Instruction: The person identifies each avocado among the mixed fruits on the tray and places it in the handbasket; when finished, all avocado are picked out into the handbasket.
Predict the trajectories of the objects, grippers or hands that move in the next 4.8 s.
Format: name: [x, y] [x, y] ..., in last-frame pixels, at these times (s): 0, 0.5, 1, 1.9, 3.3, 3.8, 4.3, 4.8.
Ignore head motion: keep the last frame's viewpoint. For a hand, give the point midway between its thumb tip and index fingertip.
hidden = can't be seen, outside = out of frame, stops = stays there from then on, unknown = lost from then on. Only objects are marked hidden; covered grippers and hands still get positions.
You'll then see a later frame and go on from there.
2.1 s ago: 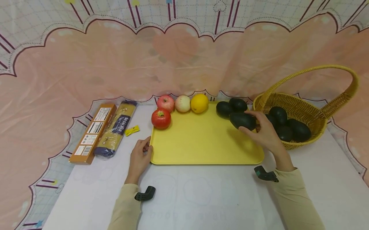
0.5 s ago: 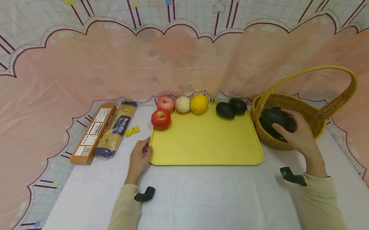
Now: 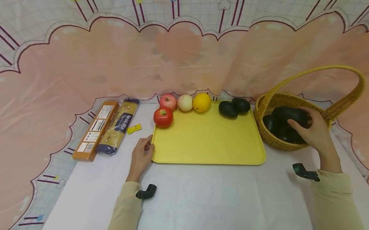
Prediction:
dark green avocado: [292, 116] [303, 113] [305, 112] [300, 114] [297, 116] [301, 117] stops
right hand: [291, 114] [300, 110] [302, 108] [296, 112] [286, 114] [276, 114] [264, 117] [255, 119]

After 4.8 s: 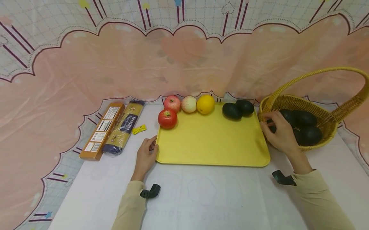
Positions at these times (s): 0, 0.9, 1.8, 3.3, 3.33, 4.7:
dark green avocado: [232, 111] [232, 111] [231, 111] [234, 117] [236, 117] [270, 118]
right hand: [258, 121] [234, 114] [227, 110] [232, 116] [233, 116] [268, 118]

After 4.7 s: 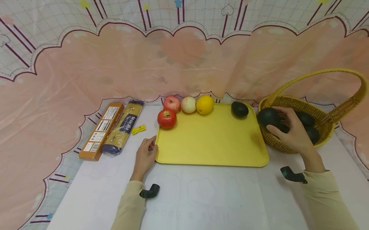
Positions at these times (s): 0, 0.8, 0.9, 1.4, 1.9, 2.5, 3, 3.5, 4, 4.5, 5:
dark green avocado: [269, 119] [283, 105] [283, 105] [271, 105] [270, 107] [270, 107] [270, 108] [271, 111] stops
right hand: [267, 118] [282, 101] [282, 100] [272, 99] [269, 101] [266, 105] [265, 109] [266, 108] [268, 106] [270, 107] [267, 111]

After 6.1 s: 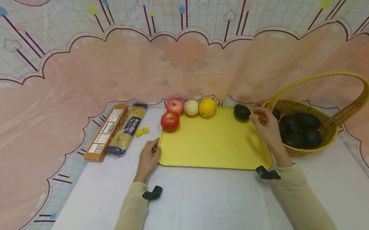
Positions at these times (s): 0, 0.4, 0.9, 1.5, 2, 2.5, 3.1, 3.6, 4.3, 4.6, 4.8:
dark green avocado: [242, 113] [242, 113] [242, 113] [241, 111] [239, 115] [241, 115] [245, 120] [256, 124] [275, 125] [282, 122] [286, 122]
right hand: [248, 112] [243, 109] [240, 106] [236, 110] [234, 113] [236, 113] [239, 118] [250, 122] [268, 122] [276, 120] [280, 119]

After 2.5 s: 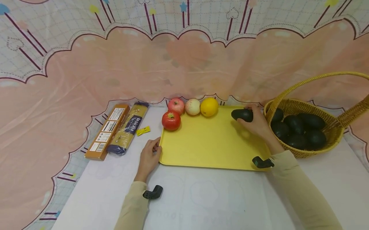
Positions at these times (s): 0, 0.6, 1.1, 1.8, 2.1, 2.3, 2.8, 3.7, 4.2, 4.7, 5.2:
dark green avocado: [243, 115] [247, 121] [259, 124] [278, 125] [285, 123] [289, 123] [296, 113] [297, 104] [296, 105] [292, 105] [291, 106]
right hand: [238, 113] [241, 118] [252, 122] [271, 123] [279, 120] [283, 120] [292, 108] [291, 102] [289, 103] [286, 104] [286, 106]

